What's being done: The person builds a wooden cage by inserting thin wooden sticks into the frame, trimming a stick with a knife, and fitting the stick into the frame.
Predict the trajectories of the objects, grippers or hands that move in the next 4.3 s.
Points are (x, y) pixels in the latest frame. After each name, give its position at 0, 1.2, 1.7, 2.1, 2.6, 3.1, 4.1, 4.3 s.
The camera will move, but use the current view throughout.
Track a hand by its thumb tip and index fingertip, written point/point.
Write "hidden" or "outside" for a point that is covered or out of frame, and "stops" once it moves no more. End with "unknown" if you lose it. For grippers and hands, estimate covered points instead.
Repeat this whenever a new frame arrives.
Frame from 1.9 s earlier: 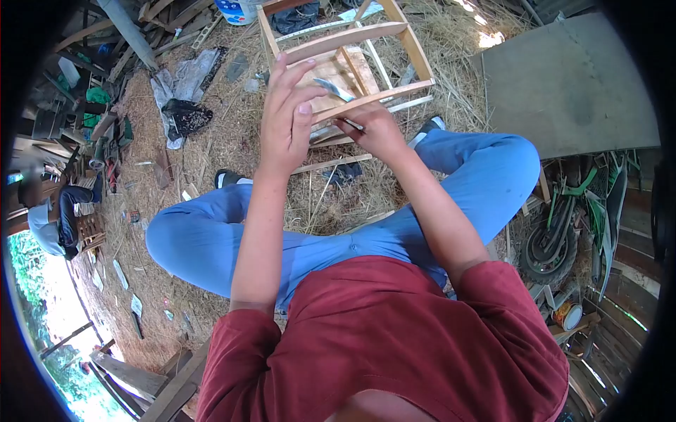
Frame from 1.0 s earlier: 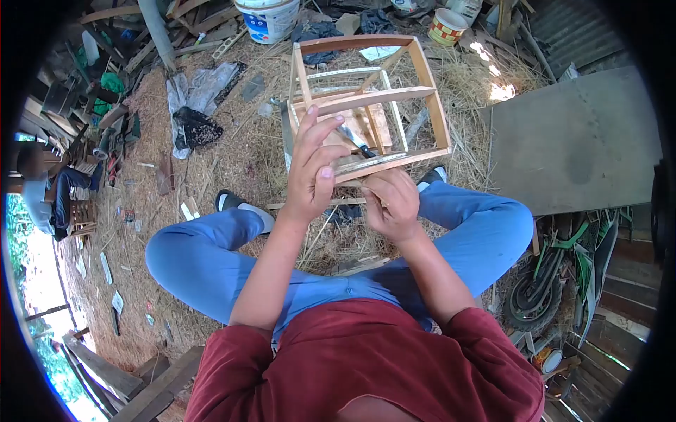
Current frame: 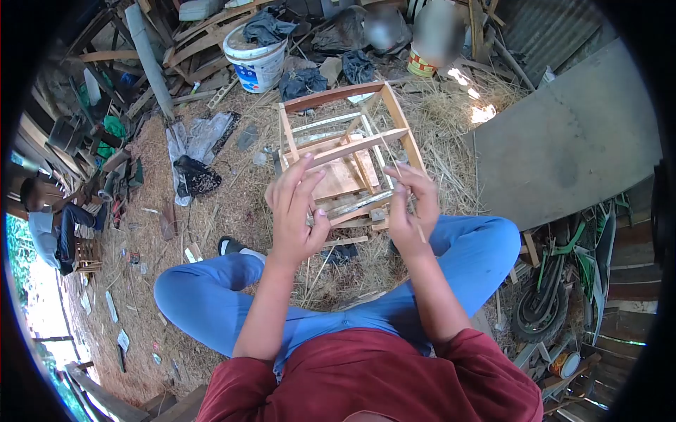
wooden cage frame: (351, 154) (351, 155) (357, 149) (360, 149) (366, 150) (350, 131) (312, 121) (299, 122)
thin wooden stick: (404, 190) (431, 141) (434, 144) (437, 150) (435, 147) (437, 148) (450, 167) (463, 154)
left hand: (317, 211)/(321, 177) (342, 160)/(348, 129) (349, 153)/(353, 140) (349, 152)/(353, 139) (391, 143)/(384, 131) (363, 104)/(358, 106) (309, 52)/(309, 60) (292, 69)/(295, 69)
right hand: (399, 185)/(402, 176) (427, 149)/(422, 142) (430, 165)/(425, 160) (434, 170)/(428, 166) (440, 174)/(440, 155) (447, 183)/(449, 160) (434, 145)/(424, 130) (431, 133)/(427, 118)

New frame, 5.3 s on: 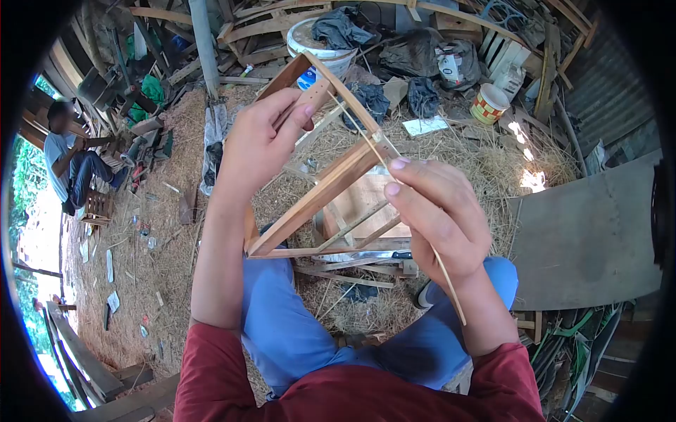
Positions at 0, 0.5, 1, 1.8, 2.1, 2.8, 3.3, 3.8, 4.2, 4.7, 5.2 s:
wooden cage frame: (322, 169) (330, 172) (329, 171) (334, 166) (354, 175) (363, 179) (349, 174) (357, 175) (368, 182) (357, 178) (359, 178)
thin wooden stick: (407, 200) (423, 200) (419, 200) (435, 202) (471, 214) (466, 212) (456, 198) (464, 201) (453, 198) (441, 191) (440, 187)
left hand: (309, 110)/(310, 104) (314, 110)/(318, 107) (313, 110)/(317, 106) (335, 125)/(336, 119) (364, 141)/(357, 137) (389, 150)/(383, 136) (372, 139)/(367, 130) (377, 139)/(373, 128) (394, 156)/(389, 145) (374, 141)/(369, 130) (374, 138)/(370, 126)
right hand: (395, 214)/(391, 190) (406, 212)/(402, 184) (409, 203)/(403, 183) (423, 200)/(423, 188) (439, 185)/(448, 177) (433, 176)/(441, 172) (438, 186)/(449, 179) (449, 189)/(462, 192) (438, 189)/(448, 185) (447, 203)/(462, 199) (448, 211)/(463, 208)

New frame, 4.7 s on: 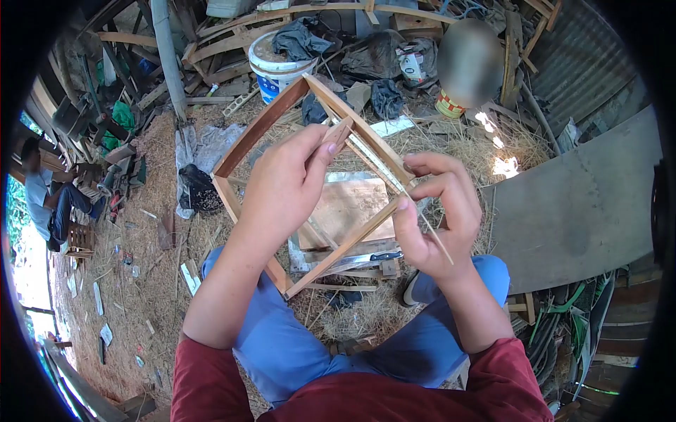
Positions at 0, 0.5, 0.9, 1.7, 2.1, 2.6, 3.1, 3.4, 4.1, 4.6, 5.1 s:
wooden cage frame: (314, 186) (315, 186) (320, 187) (324, 196) (320, 205) stops
thin wooden stick: (397, 188) (394, 185) (392, 176) (387, 177) (385, 182) (382, 186) stops
left hand: (328, 148)/(324, 138) (327, 145)/(324, 134) (337, 153)/(333, 139) (322, 119)/(330, 123) (316, 116)/(323, 122) (313, 117)/(315, 120) (311, 118)/(313, 117) (309, 120)/(313, 117) (307, 122)/(310, 119) stops
right hand: (404, 199)/(420, 193) (406, 207)/(419, 202) (405, 192)/(417, 192) (398, 194)/(406, 185) (394, 204)/(402, 193) (393, 206)/(401, 197) (393, 207)/(402, 198) (395, 207)/(404, 198) (393, 208)/(404, 200) (389, 212)/(399, 204) (390, 209)/(403, 209)

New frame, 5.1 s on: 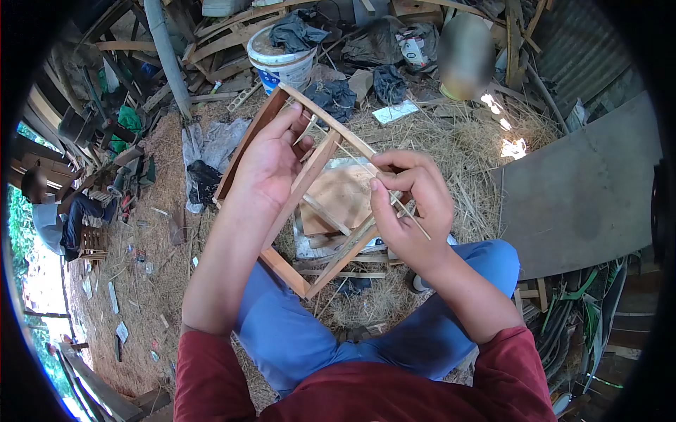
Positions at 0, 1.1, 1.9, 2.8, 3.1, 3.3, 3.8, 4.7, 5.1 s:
wooden cage frame: (309, 190) (316, 188) (337, 221) (342, 233) (344, 229) (341, 226) (340, 229) (338, 236) (336, 237)
thin wooden stick: (368, 169) (379, 155) (383, 185) (429, 204) (427, 197) (423, 187) (375, 182) (347, 177) (344, 179)
left hand: (297, 106)/(301, 109) (275, 107)/(272, 105) (311, 143)/(305, 131) (324, 201)/(336, 168) (331, 195)/(342, 165) (328, 182)/(339, 158) (317, 173)/(310, 143) (278, 172)/(279, 148) (277, 175)/(277, 151)
right hand: (377, 186)/(389, 184) (394, 176)/(401, 173) (419, 265)/(423, 225) (452, 234)/(454, 226) (453, 219)/(454, 213) (450, 207)/(451, 201) (421, 206)/(427, 202) (397, 197)/(401, 193) (396, 198)/(400, 194)

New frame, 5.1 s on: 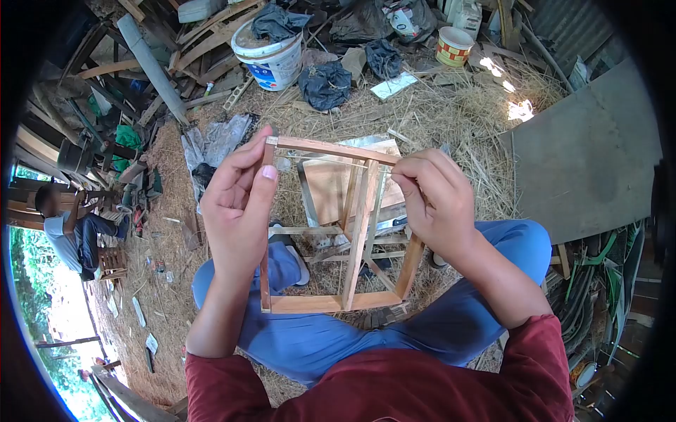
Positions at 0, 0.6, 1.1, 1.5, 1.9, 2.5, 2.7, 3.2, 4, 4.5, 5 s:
wooden cage frame: (339, 227) (340, 233) (340, 234) (335, 239) (337, 241) (331, 236) (333, 236) (337, 239) (327, 242) (316, 236) (312, 239)
thin wooden stick: (341, 162) (343, 169) (343, 176) (335, 182) (337, 181) (332, 181) (335, 182) (337, 184) (323, 188) (311, 174) (302, 178)
left hand: (268, 170)/(265, 144) (264, 167)/(254, 140) (286, 189)/(287, 173) (267, 187)/(262, 188) (268, 189)/(265, 189) (266, 190)/(245, 167) (266, 193)/(240, 170) (265, 194)/(244, 180) (278, 202)/(280, 185) (246, 189)/(243, 179) (250, 189)/(240, 184)
right hand: (400, 176)/(403, 171) (395, 180)/(399, 172) (385, 183)/(387, 178) (384, 191)/(384, 184) (382, 194)/(383, 187) (386, 192)/(387, 184) (387, 193)/(386, 185) (388, 195)/(387, 187) (384, 197)/(384, 189) (422, 172)/(424, 165) (411, 175)/(413, 171)

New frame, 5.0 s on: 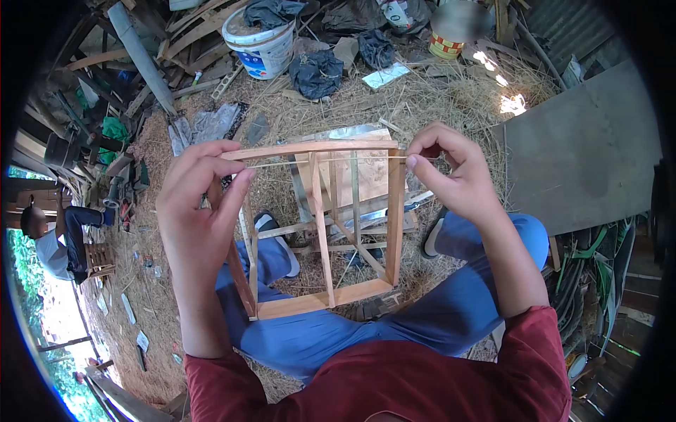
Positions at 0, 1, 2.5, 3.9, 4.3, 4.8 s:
wooden cage frame: (312, 227) (312, 225) (315, 228) (324, 234) (326, 235) (336, 248)
thin wooden stick: (301, 162) (283, 168) (282, 174) (288, 179) (287, 180) (294, 189)
left hand: (245, 175)/(235, 169) (249, 185)/(240, 175) (251, 191)/(241, 181) (243, 195)/(241, 189) (258, 196)/(243, 202) (255, 192)/(243, 198)

